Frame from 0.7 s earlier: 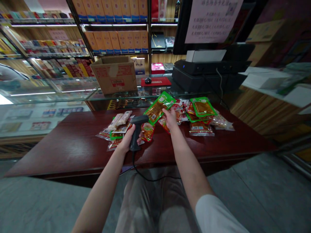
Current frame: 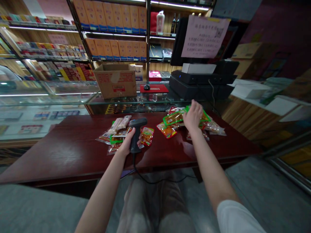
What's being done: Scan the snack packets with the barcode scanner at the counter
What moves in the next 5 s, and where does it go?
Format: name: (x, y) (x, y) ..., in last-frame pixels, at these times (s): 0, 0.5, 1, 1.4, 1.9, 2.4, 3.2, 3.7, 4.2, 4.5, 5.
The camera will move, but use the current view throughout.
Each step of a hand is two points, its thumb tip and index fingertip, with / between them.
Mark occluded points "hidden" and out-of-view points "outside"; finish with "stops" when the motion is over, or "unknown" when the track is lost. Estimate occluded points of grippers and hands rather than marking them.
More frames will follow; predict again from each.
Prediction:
black barcode scanner: (137, 132) (135, 132) (136, 133) (129, 130) (133, 131) (132, 131) (143, 141) (136, 135) (130, 130) stops
green-edged snack packet: (176, 116) (175, 121) (178, 125) (182, 124) stops
small orange-red snack packet: (147, 136) (147, 136) (147, 136) (146, 136) (152, 140) (161, 131) (169, 129) (172, 126) (178, 129) (178, 128) (177, 136)
left hand: (137, 127)/(141, 133) (136, 127)/(140, 132) (136, 127)/(142, 131) (128, 124)/(134, 130) (132, 126)/(138, 130) (131, 126)/(137, 131) (144, 137)/(146, 144) (136, 128)/(143, 134) (127, 123)/(135, 129) (123, 123)/(130, 129) (123, 123)/(131, 129)
right hand: (183, 112)/(190, 103) (174, 125)/(178, 119) (174, 126)/(177, 120) (146, 136)/(155, 128) (152, 140)/(155, 134) (156, 131)/(159, 127) (172, 124)/(170, 120) (172, 122)/(173, 119) (176, 124)/(175, 118) (175, 131)/(172, 128) (165, 139)/(161, 135)

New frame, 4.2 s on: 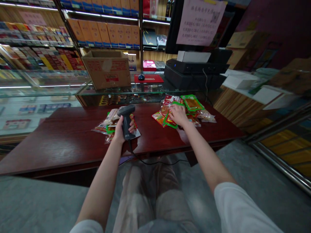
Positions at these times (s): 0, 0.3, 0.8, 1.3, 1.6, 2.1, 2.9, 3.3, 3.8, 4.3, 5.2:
black barcode scanner: (126, 119) (123, 118) (124, 118) (117, 119) (116, 122) (116, 123) (139, 124) (140, 124) (130, 122) (126, 123) (118, 123)
small orange-red snack packet: (173, 117) (173, 117) (172, 124) (172, 124) (172, 124) (172, 124) (172, 124) (172, 124) (172, 124) (172, 124) hidden
white and maroon snack packet: hidden hidden (134, 126) (130, 130) (131, 130) (134, 132) (160, 118) (161, 119) (182, 105) (179, 115) (172, 122)
left hand: (123, 113)/(131, 118) (119, 112)/(126, 119) (119, 112)/(128, 118) (115, 112)/(121, 118) (115, 116)/(122, 121) (115, 119)/(122, 122) (142, 122)/(142, 126) (143, 119)/(144, 125) (131, 117)/(131, 123) unknown
right hand: (171, 113)/(170, 108) (170, 120)/(167, 118) (161, 127)/(156, 124) (130, 129)/(136, 124) (132, 128)/(136, 126) (139, 135)/(139, 129) (161, 124)/(159, 121) (161, 124)/(159, 120) (180, 108)/(177, 106) (170, 113)/(169, 108) (133, 126)/(137, 125)

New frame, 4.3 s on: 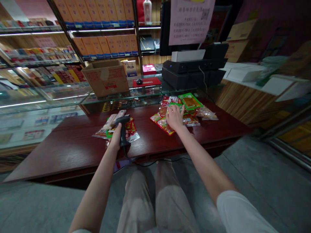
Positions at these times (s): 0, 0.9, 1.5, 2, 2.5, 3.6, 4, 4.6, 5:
black barcode scanner: (122, 127) (115, 128) (119, 129) (120, 131) (122, 131) (120, 123) (124, 123) (122, 123) (130, 121)
white and maroon snack packet: (172, 115) (160, 124) stops
small orange-red snack packet: (130, 126) (130, 125) (141, 115) (139, 114) (140, 113) (159, 115) (159, 115) hidden hidden
white and maroon snack packet: (133, 135) (133, 135) (133, 135) (133, 135) (133, 135) (136, 126) (140, 126) (149, 118) (159, 108)
right hand: (167, 114)/(166, 109) (132, 130)/(136, 128) (147, 118)/(151, 116) (144, 117)/(148, 116) (145, 116)/(147, 115) (139, 134)/(144, 124) (148, 127)/(148, 122) (148, 120)/(151, 118) (160, 114)/(163, 110)

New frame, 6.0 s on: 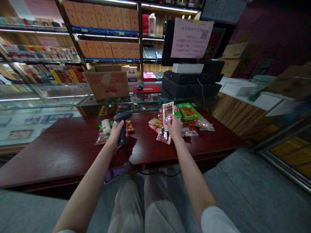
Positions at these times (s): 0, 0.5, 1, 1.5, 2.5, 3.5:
black barcode scanner: (122, 126) (116, 128) (111, 127) (125, 128) hidden (110, 124)
white and maroon snack packet: (168, 115) (166, 126) stops
small orange-red snack packet: (129, 126) (129, 126) (131, 124) (145, 113) (169, 114) (163, 118)
white and maroon snack packet: (120, 123) (120, 123) (120, 123) (120, 123) (120, 123) (137, 121)
left hand: (125, 119)/(125, 125) (117, 121)/(119, 127) (111, 121)/(117, 126) (127, 121)/(131, 128) unknown
right hand: (170, 120)/(168, 115) (147, 126)/(146, 123) (137, 123)/(140, 123) (151, 119)/(154, 117) (173, 116)/(174, 112) (145, 125)/(147, 122)

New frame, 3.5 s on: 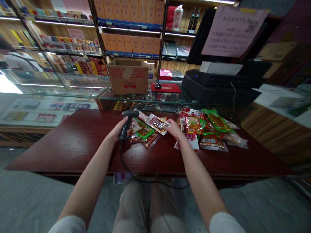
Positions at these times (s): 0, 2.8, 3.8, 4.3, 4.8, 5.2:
black barcode scanner: (127, 122) (125, 119) (141, 123) (134, 120) (129, 119) (131, 119)
white and maroon snack packet: (158, 124) (186, 118) stops
narrow pale pink snack packet: (143, 116) hidden (162, 119) (193, 116) (191, 119) (191, 119)
green-edged snack packet: (143, 130) (143, 130) (143, 130) (143, 130) (142, 130) (155, 114)
left hand: (128, 116)/(130, 126) (128, 111)/(131, 116) (144, 116)/(145, 124) (135, 111)/(139, 118) (129, 109)/(133, 116) (131, 109)/(137, 116)

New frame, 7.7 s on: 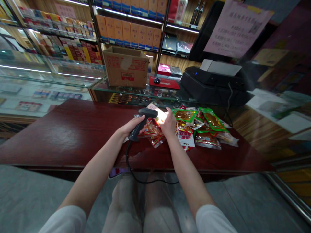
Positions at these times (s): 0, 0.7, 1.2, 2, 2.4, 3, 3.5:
black barcode scanner: (142, 120) (126, 114) (128, 113) (137, 119) (135, 115) (123, 113) (131, 114)
narrow pale pink snack packet: (157, 113) (167, 114) (167, 114) (167, 114) (167, 114) (167, 114) hidden
red and clear snack packet: (148, 129) (154, 117) (157, 109) (180, 103) (178, 114) stops
red and clear snack packet: (156, 137) (156, 137) (156, 137) (156, 137) (146, 126) (141, 120) (161, 109)
left hand: (147, 114)/(145, 125) (129, 105)/(131, 112) (130, 105)/(134, 112) (141, 111)/(142, 120) (137, 107)/(138, 115) (124, 102)/(127, 110) (131, 105)/(136, 113)

